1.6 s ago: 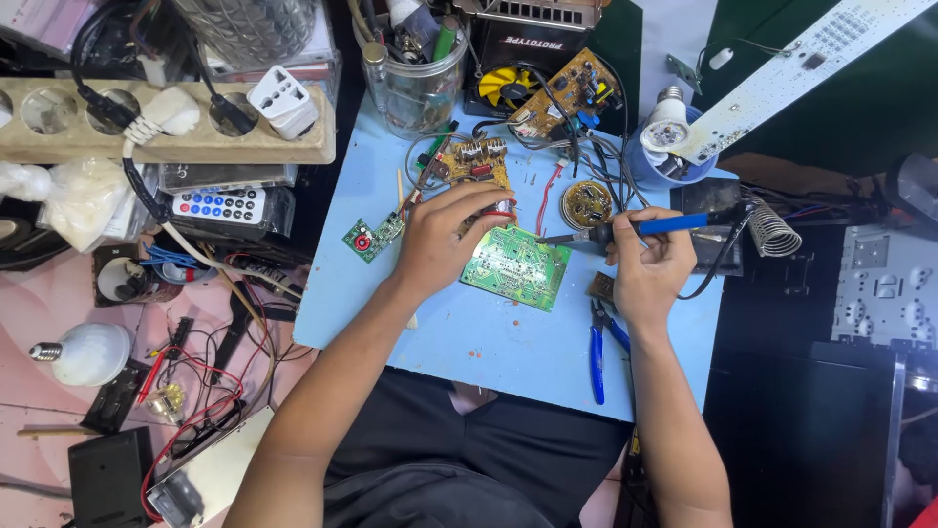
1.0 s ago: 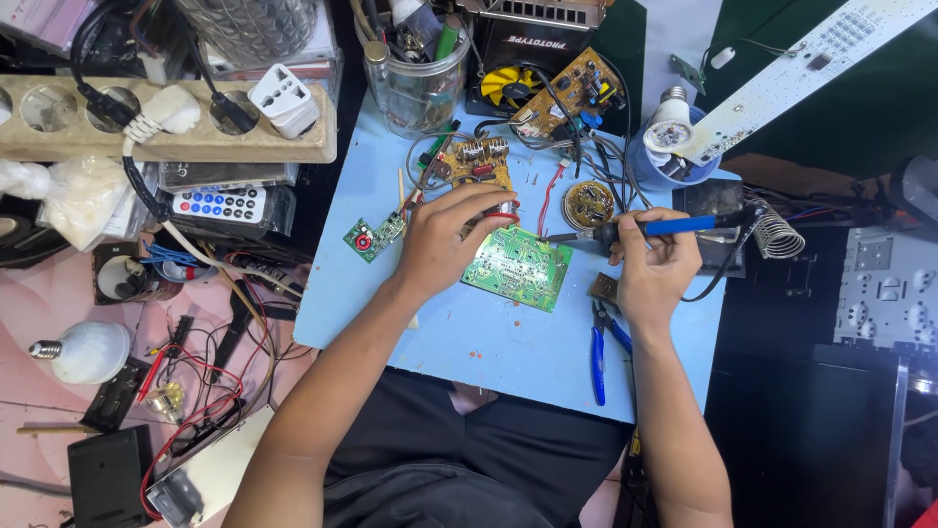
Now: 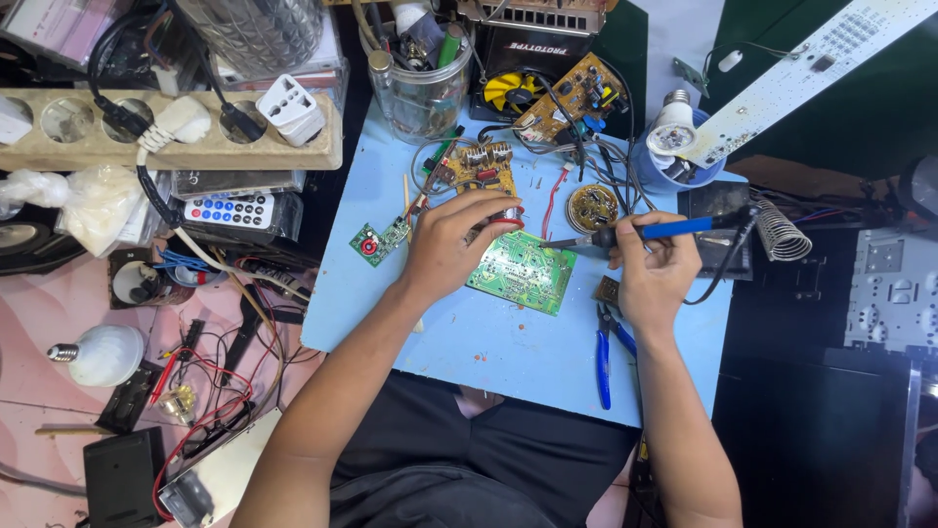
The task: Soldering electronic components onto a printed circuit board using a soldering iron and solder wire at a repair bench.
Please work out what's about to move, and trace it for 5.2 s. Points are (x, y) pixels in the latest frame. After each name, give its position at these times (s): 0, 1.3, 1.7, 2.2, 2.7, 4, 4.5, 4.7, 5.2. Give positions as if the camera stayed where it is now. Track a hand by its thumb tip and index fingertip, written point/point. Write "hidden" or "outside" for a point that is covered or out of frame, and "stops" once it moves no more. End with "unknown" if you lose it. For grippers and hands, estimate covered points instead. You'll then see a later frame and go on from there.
blue soldering iron: (643, 232) (659, 236) (638, 276) (593, 268) (581, 260) (566, 271) (590, 261) stops
red solder wire spool: (504, 216) (514, 223) (531, 249) (535, 263) (533, 258) (525, 288) (544, 270) stops
left hand: (511, 221)/(519, 202) (509, 237)/(515, 234) (526, 256)/(519, 252) (528, 275)/(521, 265) (531, 273)/(517, 263) (527, 268)/(511, 262) (535, 282)/(538, 251) (532, 270)/(535, 250) (529, 263)/(532, 263)
right hand: (626, 221)/(635, 219) (639, 223)/(650, 223) (611, 260)/(611, 265) (560, 267)/(545, 257) (536, 273)/(538, 249) (515, 298)/(531, 271) (532, 280)/(555, 256) stops

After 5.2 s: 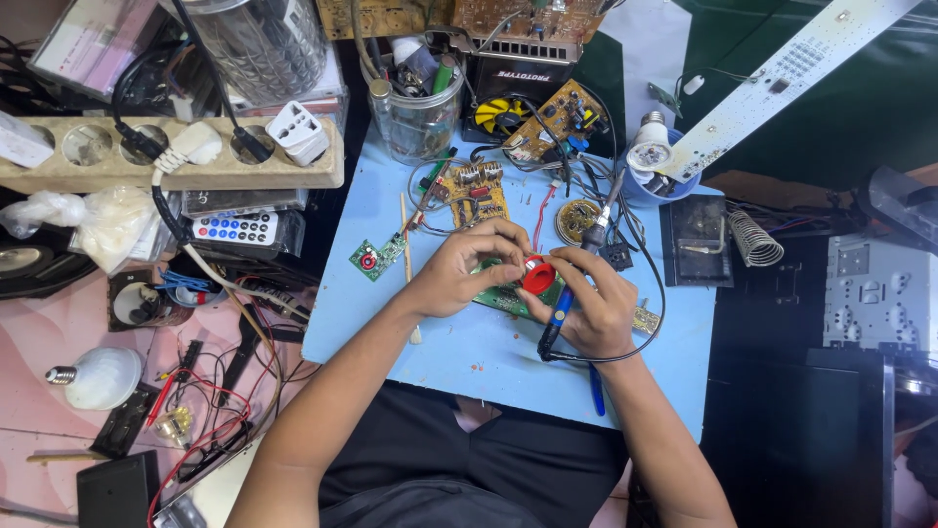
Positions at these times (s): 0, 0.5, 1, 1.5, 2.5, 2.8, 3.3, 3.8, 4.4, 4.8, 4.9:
blue soldering iron: (579, 268) (584, 268) (583, 266) (573, 268) (625, 277) (680, 272) (698, 246) (700, 239) (672, 237) (677, 232) (680, 228)
red solder wire spool: (536, 276) (539, 278) (536, 272) (529, 279) (485, 208) (487, 212) (489, 224) (499, 236) (502, 249) stops
left hand: (523, 271)/(526, 270) (520, 266)/(522, 269) (521, 257)/(523, 261) (522, 260)/(526, 264) (475, 210)/(477, 192) (476, 208)/(485, 198) (487, 225)/(500, 212) (497, 233)/(509, 224) (506, 247)/(515, 236) (505, 239)/(518, 233) (504, 239)/(516, 235)
right hand: (525, 284)/(545, 261) (524, 286)/(555, 273) (525, 278)/(549, 260) (523, 292)/(539, 265) (605, 242)/(592, 244) (664, 253)/(671, 256) (675, 231)/(709, 234) (696, 229)/(715, 224) (658, 220)/(675, 222) (654, 220)/(688, 212) (655, 219)/(692, 212)

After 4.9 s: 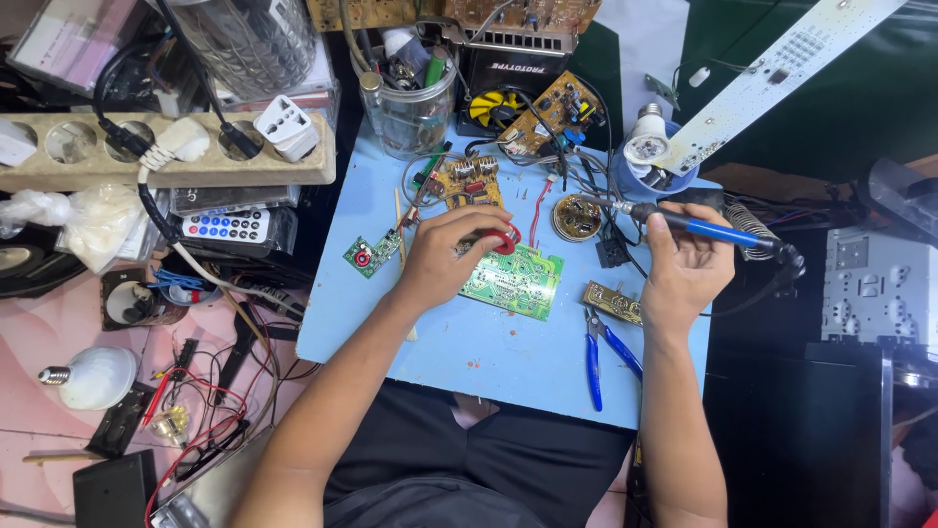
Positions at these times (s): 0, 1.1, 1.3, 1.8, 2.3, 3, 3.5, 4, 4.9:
blue soldering iron: (677, 221) (683, 225) (683, 223) (664, 227) (652, 229) (644, 228) (644, 228) (633, 233) (631, 235)
red solder wire spool: (500, 241) (494, 235) (491, 230) (483, 224) (482, 227) (493, 242) (492, 245) (497, 247) (502, 249)
left hand: (498, 233)/(510, 230) (497, 235)/(504, 224) (496, 232)/(501, 219) (491, 222)/(491, 212) (490, 220)/(497, 213) (505, 241)/(511, 239) (505, 241)/(514, 239) (508, 244)/(515, 245) (515, 246)/(520, 249)
right hand: (652, 212)/(689, 205) (659, 211)/(694, 206) (658, 214)/(693, 206) (636, 220)/(664, 211) (626, 223)/(649, 214) (625, 223)/(640, 214) (621, 223)/(629, 216) (613, 226)/(619, 221) (613, 229)/(619, 226)

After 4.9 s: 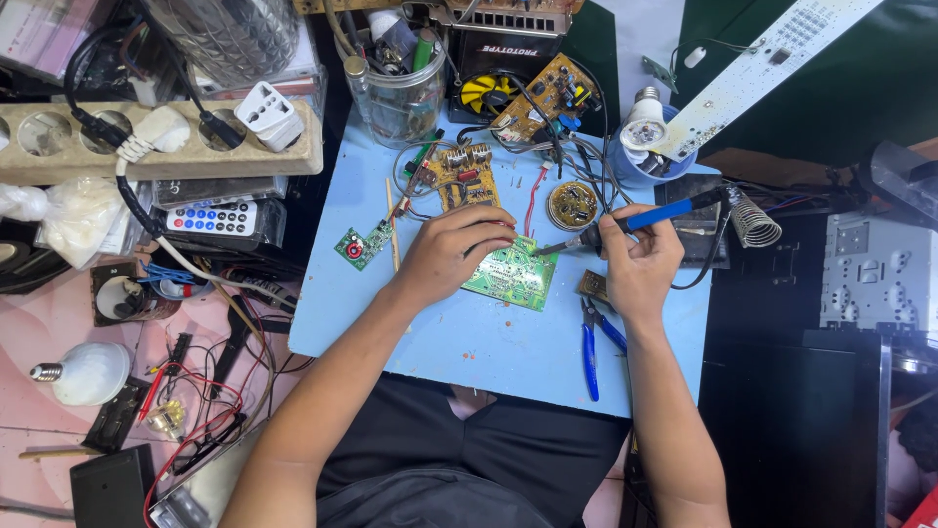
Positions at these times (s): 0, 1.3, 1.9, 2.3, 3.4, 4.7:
left hand: (509, 236)/(513, 239) (512, 242)/(518, 242) (512, 242)/(521, 242) (514, 245)/(522, 242) (519, 253)/(526, 245) (514, 245)/(521, 230)

